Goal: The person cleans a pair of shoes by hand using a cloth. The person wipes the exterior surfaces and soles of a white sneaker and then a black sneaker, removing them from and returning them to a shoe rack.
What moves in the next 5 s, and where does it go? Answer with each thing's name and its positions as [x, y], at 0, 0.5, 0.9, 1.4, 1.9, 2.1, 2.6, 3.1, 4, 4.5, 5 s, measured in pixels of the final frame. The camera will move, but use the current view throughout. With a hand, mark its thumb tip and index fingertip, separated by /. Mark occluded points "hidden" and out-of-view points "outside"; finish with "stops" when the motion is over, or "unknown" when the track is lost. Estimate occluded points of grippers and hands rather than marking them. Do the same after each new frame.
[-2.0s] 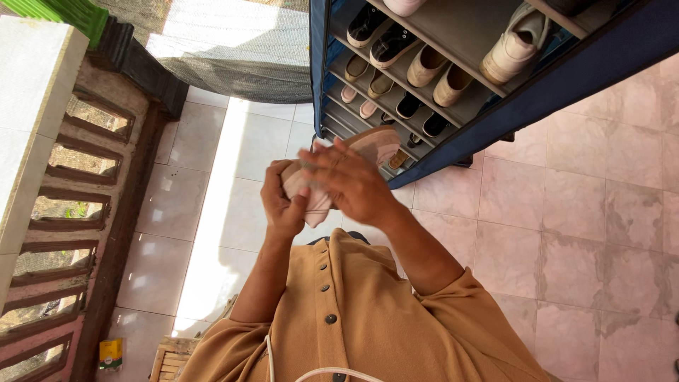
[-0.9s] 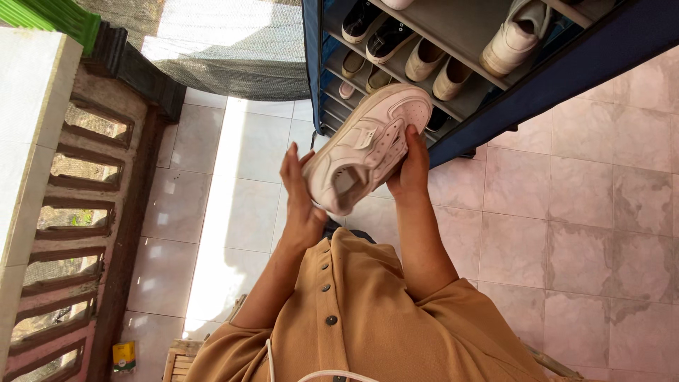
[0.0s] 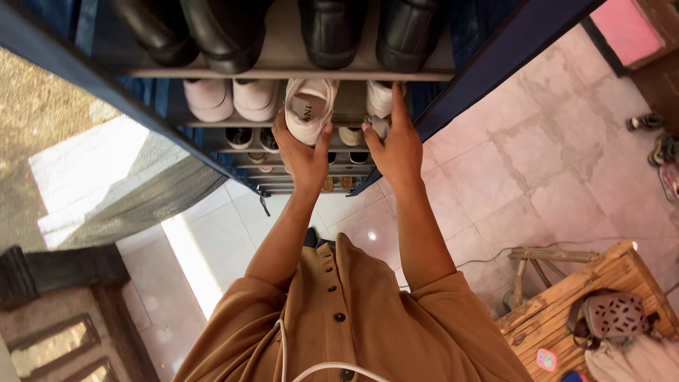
white sneaker: [310, 106] [344, 53] [340, 321] stops
white sneaker: [380, 99] [384, 85] [386, 92] [375, 168] [337, 253] [316, 269] [267, 317] [257, 326] [219, 330] [217, 327] outside
gray cleaning cloth: [379, 128] [383, 96] [399, 125] [412, 263] [391, 289] [376, 280] [327, 286] [298, 283] outside outside [293, 350]
left hand: [329, 126]/[284, 108] [349, 87]/[300, 71] [338, 107]/[314, 85] [358, 201]/[370, 183] [346, 295]/[312, 260] [330, 311]/[295, 278] [289, 352]/[255, 330] [286, 360]/[244, 349] [258, 373]/[222, 362] [267, 375]/[233, 362] outside
right hand: [366, 122]/[400, 78] [373, 94]/[394, 69] [384, 112]/[404, 103] [394, 263]/[401, 241] [407, 273]/[392, 260] [378, 267]/[370, 253] [337, 253]/[318, 259] [322, 287]/[291, 265] outside outside/[220, 380] [292, 376]/[275, 364]

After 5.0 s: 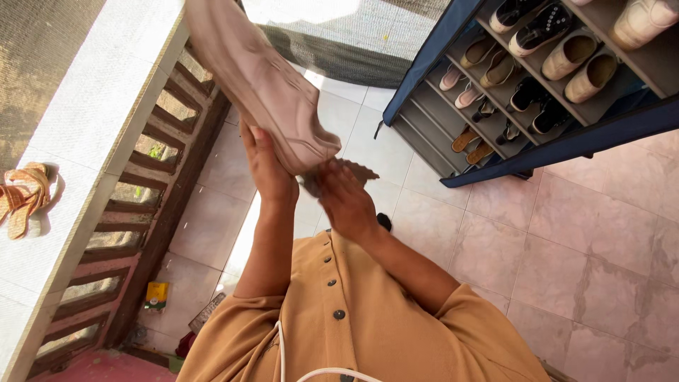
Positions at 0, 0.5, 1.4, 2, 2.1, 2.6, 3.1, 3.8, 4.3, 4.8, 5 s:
white sneaker: [267, 85] [327, 106] [310, 106] [320, 122] [317, 124] [343, 154] [282, 120] [317, 134] [355, 153] stops
gray cleaning cloth: [345, 175] [391, 91] [355, 122] [339, 150] [334, 159] [378, 70] [316, 176] [343, 88] [391, 99] [379, 80] [373, 82]
left hand: [261, 128]/[249, 104] [309, 145]/[290, 118] [293, 147]/[318, 128] [317, 180]/[286, 114] [323, 181]/[289, 112] [327, 203]/[318, 128] [278, 169]/[280, 128] [316, 187]/[303, 122] [334, 207]/[324, 131] [345, 208]/[333, 135] [343, 209]/[331, 133]
right hand: [324, 194]/[324, 172] [367, 148]/[360, 116] [388, 155]/[377, 103] [342, 168]/[330, 144] [338, 176]/[332, 152] [407, 96]/[404, 50] [344, 245]/[322, 182] [370, 174]/[354, 103] [403, 98]/[383, 64] [390, 98]/[393, 74] [382, 98]/[386, 66]

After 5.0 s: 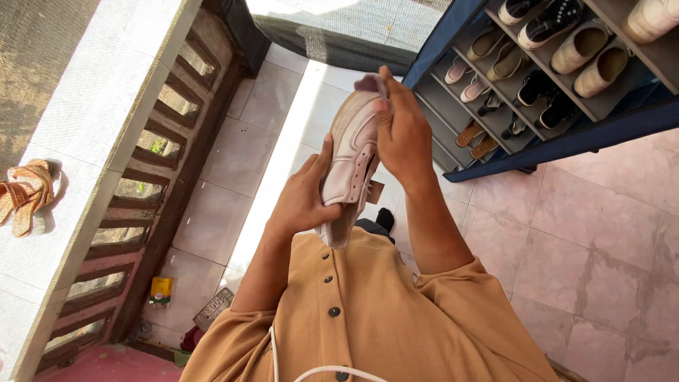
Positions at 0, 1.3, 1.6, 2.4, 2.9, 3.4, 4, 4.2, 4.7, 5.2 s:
white sneaker: [351, 159] [355, 177] [344, 153] [302, 119] [300, 116] [298, 120] [317, 131] [313, 117] [304, 118] [311, 116]
gray cleaning cloth: [370, 85] [382, 109] [384, 84] [324, 147] [342, 156] [353, 140] [398, 121] [325, 139] [315, 153] [318, 148]
left hand: [339, 211]/[328, 134] [340, 211]/[334, 153] [336, 197]/[325, 141] [307, 159]/[284, 123] [313, 156]/[275, 124] [315, 158]/[275, 127] [311, 181]/[288, 128] [325, 174]/[289, 127] [317, 166]/[276, 132] [325, 169]/[290, 131]
right hand: [379, 101]/[384, 69] [366, 147]/[353, 130] [378, 150]/[365, 108] [337, 188]/[321, 177] [325, 190]/[322, 180] [333, 179]/[329, 154] [408, 152]/[376, 159] [304, 202]/[305, 149] [301, 225]/[301, 153] [312, 218]/[304, 152]

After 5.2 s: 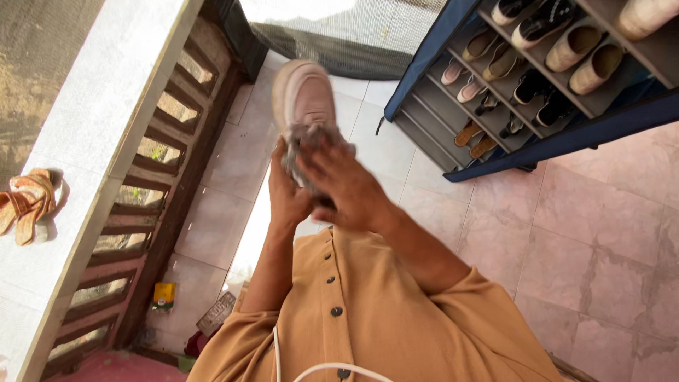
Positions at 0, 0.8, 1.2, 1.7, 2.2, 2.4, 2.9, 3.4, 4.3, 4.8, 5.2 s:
white sneaker: [304, 119] [309, 127] [313, 133] [315, 128] [299, 126] [298, 122] [312, 115] [318, 131] [313, 134] [325, 135] [324, 138]
gray cleaning cloth: [313, 151] [314, 165] [315, 173] [315, 150] [310, 145] [315, 143] [307, 146] [316, 114] [330, 122] [344, 130] [342, 133]
left hand: [321, 171]/[284, 135] [322, 174]/[282, 135] [320, 172]/[305, 145] [316, 169]/[291, 131] [306, 164]/[283, 135] [305, 160]/[283, 133] [328, 174]/[298, 136] [329, 178]/[294, 134] [318, 169]/[286, 134] [315, 174]/[301, 137] [296, 164]/[300, 146]
right hand: [310, 221]/[300, 155] [316, 230]/[298, 166] [315, 239]/[292, 183] [325, 206]/[307, 153] [315, 209]/[309, 147] [311, 220]/[307, 151] [303, 217]/[297, 146] [309, 190]/[309, 128] [329, 185]/[326, 134] [347, 162]/[345, 127] [344, 162]/[327, 140]

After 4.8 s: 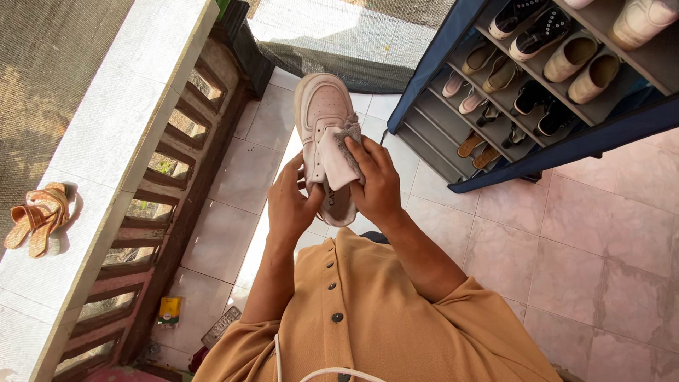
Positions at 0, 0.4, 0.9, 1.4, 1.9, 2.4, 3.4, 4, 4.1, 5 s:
white sneaker: [328, 146] [327, 149] [332, 154] [334, 154] [328, 153] [328, 142] [330, 151] [370, 134] [371, 131] [408, 140]
gray cleaning cloth: [347, 141] [345, 144] [347, 145] [343, 148] [346, 146] [361, 136] [363, 151] [410, 146] [408, 148] [465, 79]
left hand: [318, 184]/[305, 148] [300, 174]/[304, 158] [305, 177]/[308, 160] [312, 177]/[313, 164] [305, 175]/[307, 162] [322, 183]/[303, 148] [351, 195]/[342, 165] [377, 201]/[352, 151] [377, 190]/[356, 143] [390, 189]/[391, 147]
right hand: [350, 172]/[348, 138] [347, 172]/[330, 151] [349, 181]/[337, 168] [339, 192]/[337, 183] [343, 182]/[343, 146] [355, 166]/[355, 149] [361, 169]/[360, 158] [402, 152]/[412, 148] [400, 157]/[407, 145] [452, 130]/[450, 89]

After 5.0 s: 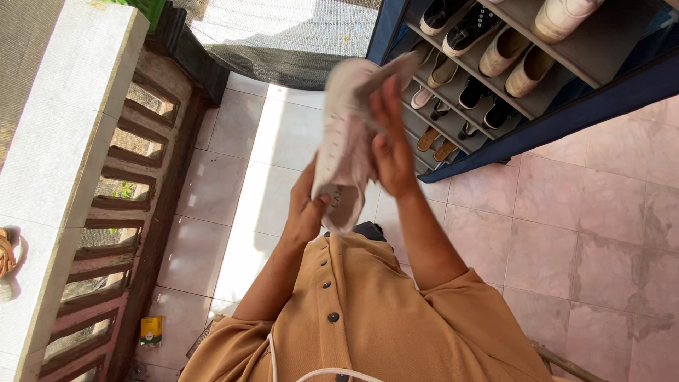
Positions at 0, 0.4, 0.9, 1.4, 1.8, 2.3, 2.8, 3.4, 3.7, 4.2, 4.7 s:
white sneaker: [347, 145] [261, 114] [244, 122] [292, 171] [287, 168] [297, 156] [298, 155] [301, 172] [297, 172] [260, 128] [305, 158]
gray cleaning cloth: [386, 83] [295, 177] [284, 167] [283, 83] [291, 101] [269, 163] [274, 196] [325, 113] [317, 108] [263, 218] [277, 189]
left hand: [332, 197]/[333, 154] [257, 171]/[250, 138] [249, 194]/[239, 152] [279, 222]/[276, 167] [271, 213]/[261, 165] [282, 211]/[259, 169] [281, 206]/[254, 171] [279, 218]/[265, 179] [275, 215]/[263, 178] [239, 188]/[232, 163] [272, 205]/[259, 174]
right hand: [381, 135]/[374, 94] [301, 222]/[295, 179] [289, 196]/[288, 145] [290, 124]/[273, 94] [296, 153]/[277, 120] [289, 184]/[273, 154] [291, 214]/[270, 193] [331, 148]/[325, 113] [331, 158]/[323, 123] [292, 238]/[276, 208] [284, 224]/[270, 190]

